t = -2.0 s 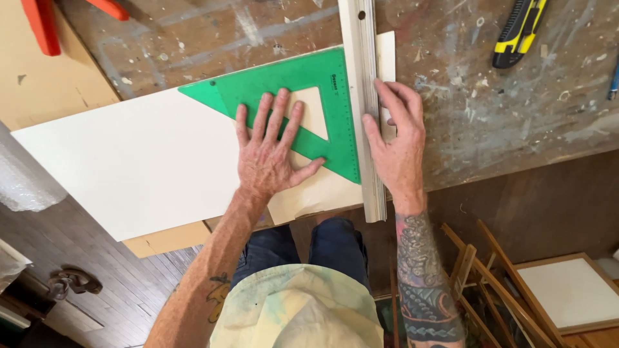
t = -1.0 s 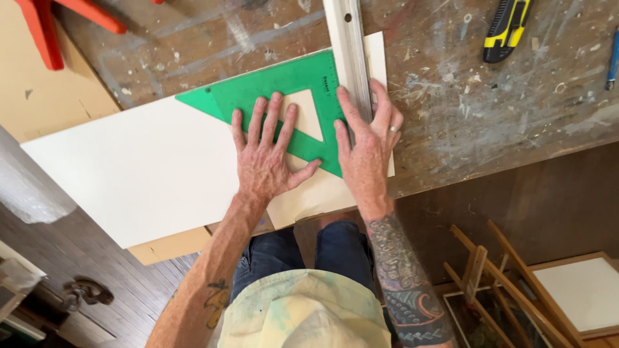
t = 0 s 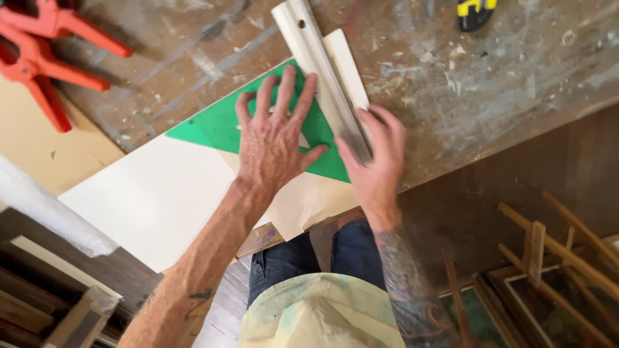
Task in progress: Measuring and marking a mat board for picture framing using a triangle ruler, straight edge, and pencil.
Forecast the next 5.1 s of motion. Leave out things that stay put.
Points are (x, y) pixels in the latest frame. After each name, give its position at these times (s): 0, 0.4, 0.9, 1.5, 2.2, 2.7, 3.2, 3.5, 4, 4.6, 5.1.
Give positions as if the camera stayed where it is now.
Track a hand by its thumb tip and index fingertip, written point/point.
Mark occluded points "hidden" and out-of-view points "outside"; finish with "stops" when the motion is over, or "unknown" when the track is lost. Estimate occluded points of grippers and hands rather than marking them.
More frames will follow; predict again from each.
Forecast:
green triangle ruler: (261, 104) (275, 111) (282, 113) (284, 115) (284, 112) (280, 111) (266, 105) stops
metal straight edge: (338, 109) (341, 115) (338, 115) (341, 113) (342, 116) (342, 111) (339, 105) (340, 111) (348, 135) (351, 138) (352, 141)
left hand: (326, 152)/(312, 76) (327, 148)/(317, 76) (328, 147)/(322, 75) (329, 145)/(325, 75) (327, 147)/(324, 75) (329, 146)/(323, 74) (331, 147)/(317, 72) (329, 148)/(312, 65) (327, 148)/(312, 70) stops
right hand: (340, 134)/(358, 111) (361, 183)/(389, 165) (360, 179)/(380, 164) (364, 177)/(390, 167) (363, 176)/(382, 170) (364, 176)/(384, 169) (379, 181)/(379, 167) (382, 188)/(379, 173) (380, 204)/(385, 190) (386, 205)/(384, 191) (362, 122)/(364, 98)

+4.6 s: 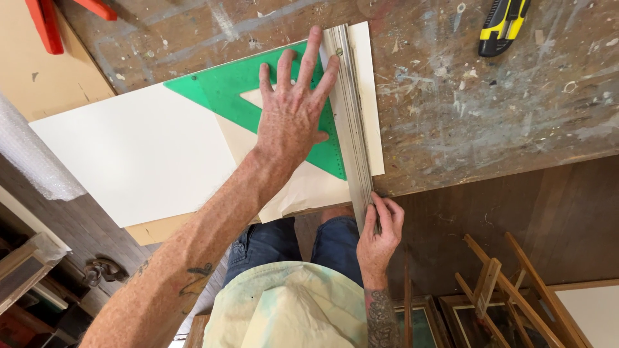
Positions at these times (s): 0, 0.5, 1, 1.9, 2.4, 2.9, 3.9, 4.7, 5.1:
green triangle ruler: (274, 82) (277, 79) (273, 80) (280, 82) (281, 82) (288, 83) (276, 85) (278, 79) (277, 76)
metal straight edge: (352, 135) (354, 137) (348, 129) (355, 132) (358, 130) (362, 124) (358, 132) (354, 142) (354, 142)
left hand: (323, 140)/(335, 58) (330, 141)/(338, 58) (319, 109)/(340, 57) (332, 140)/(343, 60) (333, 138)/(340, 58) (335, 135)/(344, 57) (329, 142)/(340, 60) (312, 112)/(350, 57) (310, 114)/(349, 57)
right hand: (371, 208)/(373, 194) (371, 119)/(378, 96) (332, 31)/(321, 29) (338, 34)/(327, 26) (353, 171)/(375, 151) (361, 175)/(382, 162) (355, 177)/(375, 160) (350, 182)/(371, 160) (348, 180)/(370, 158)

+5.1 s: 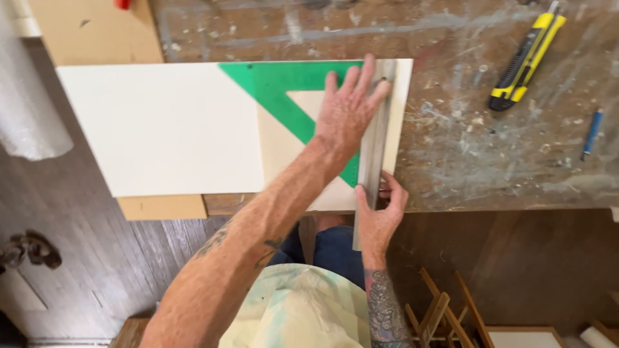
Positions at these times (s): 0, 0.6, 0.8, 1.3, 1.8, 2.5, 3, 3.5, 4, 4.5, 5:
metal straight edge: (372, 157) (376, 148) (376, 147) (379, 147) (377, 146) (377, 144) (377, 146) (375, 151) (371, 151) (376, 149) (382, 147)
left hand: (338, 125)/(384, 85) (349, 152)/(373, 88) (350, 149)/(372, 84) (349, 148)/(374, 85) (349, 147)/(378, 84) (342, 129)/(380, 82) (344, 120)/(380, 83) (339, 124)/(383, 83) (357, 119)/(376, 85) (359, 123)/(384, 88) (373, 169)/(386, 80)
right hand: (361, 189)/(383, 173) (368, 188)/(387, 180) (368, 188)/(387, 182) (368, 186)/(385, 182) (366, 185)/(384, 176) (362, 183)/(369, 163) (376, 184)/(359, 175) (366, 185)/(356, 173) (357, 191)/(349, 172) (369, 189)/(357, 170) (377, 193)/(368, 173)

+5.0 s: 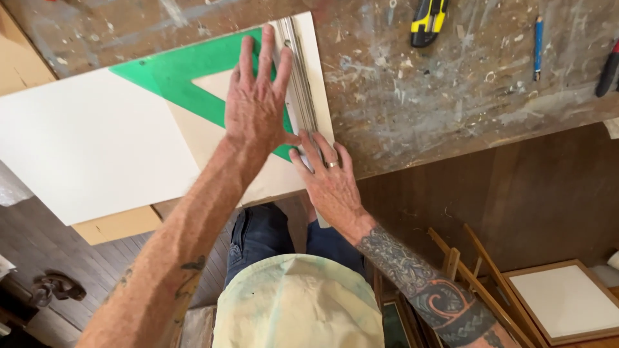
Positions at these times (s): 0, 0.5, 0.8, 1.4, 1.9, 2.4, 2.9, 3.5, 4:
blue pencil: (538, 46) (538, 46) (538, 46) (528, 38) (337, 65) (313, 44) (299, 31) (298, 28) (300, 44)
right hand: (311, 170)/(293, 151) (313, 167)/(297, 149) (384, 139)/(382, 127) (529, 43)/(536, 34) (333, 67)/(334, 59) (305, 39)/(307, 37) (297, 30)/(300, 35) (295, 29)/(295, 33) (298, 46)/(298, 54)

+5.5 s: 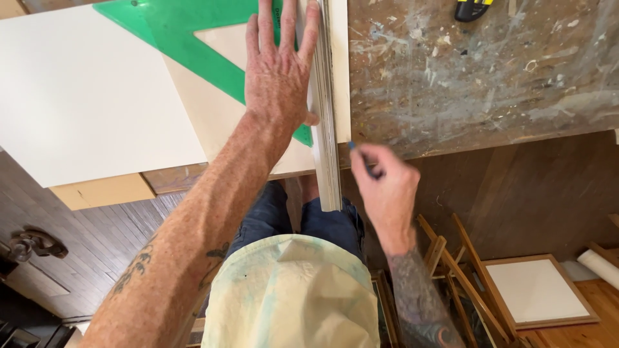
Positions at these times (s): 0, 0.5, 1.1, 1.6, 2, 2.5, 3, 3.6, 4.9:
green triangle ruler: (232, 23) (229, 19) (228, 23) (230, 24) (229, 25) (227, 25) (225, 26) (213, 63) (230, 38)
metal straight edge: (323, 92) (319, 88) (318, 89) (321, 93) (320, 96) (316, 94) (314, 97) (317, 99) (420, 102)
blue pencil: (366, 161) outside (334, 15) (347, 106) (358, 177) (350, 10) (334, 38) (350, 178) (443, 174)
left hand: (319, 124)/(312, 3) (315, 116)/(315, 0) (313, 122)/(313, 2) (315, 122)/(315, 2) (315, 124)/(314, 3) (315, 124)/(313, 4) (315, 127)/(313, 7) (312, 124)/(314, 2) (303, 77)/(289, 10)
right hand: (356, 155)/(359, 146) outside (332, 22)/(329, 8) (343, 108)/(343, 94) (350, 177)/(349, 163) outside (333, 42)/(331, 32) (347, 178)/(342, 167) (420, 159)/(425, 165)

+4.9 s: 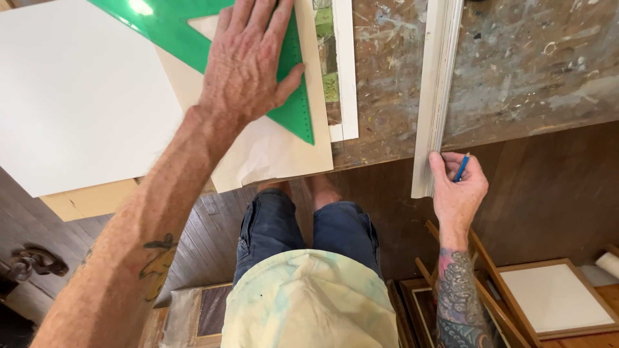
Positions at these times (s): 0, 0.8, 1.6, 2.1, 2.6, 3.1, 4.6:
green triangle ruler: (227, 24) (234, 9) (242, 15) (556, 52) (548, 63) stops
metal straight edge: (435, 87) (433, 69) stops
blue pencil: (461, 168) (345, 162) (334, 125) (554, 179) (543, 180) (326, 189) (366, 59)
beige paper sheet: (256, 130) (256, 130) (256, 130) (243, 77) (246, 86) (225, 97) (261, 106)
left hand: (307, 67)/outside (213, 13)/outside (205, 23)/outside (208, 65)/outside (179, 53)/outside (135, 50)/(121, 39) (221, 183)/(214, 188)
right hand: (435, 153)/(441, 160) (318, 163)/(330, 148) (303, 120)/(314, 103) (531, 159)/(540, 156) (521, 156)/(526, 155) (300, 187)/(302, 163) (328, 64)/(349, 19)

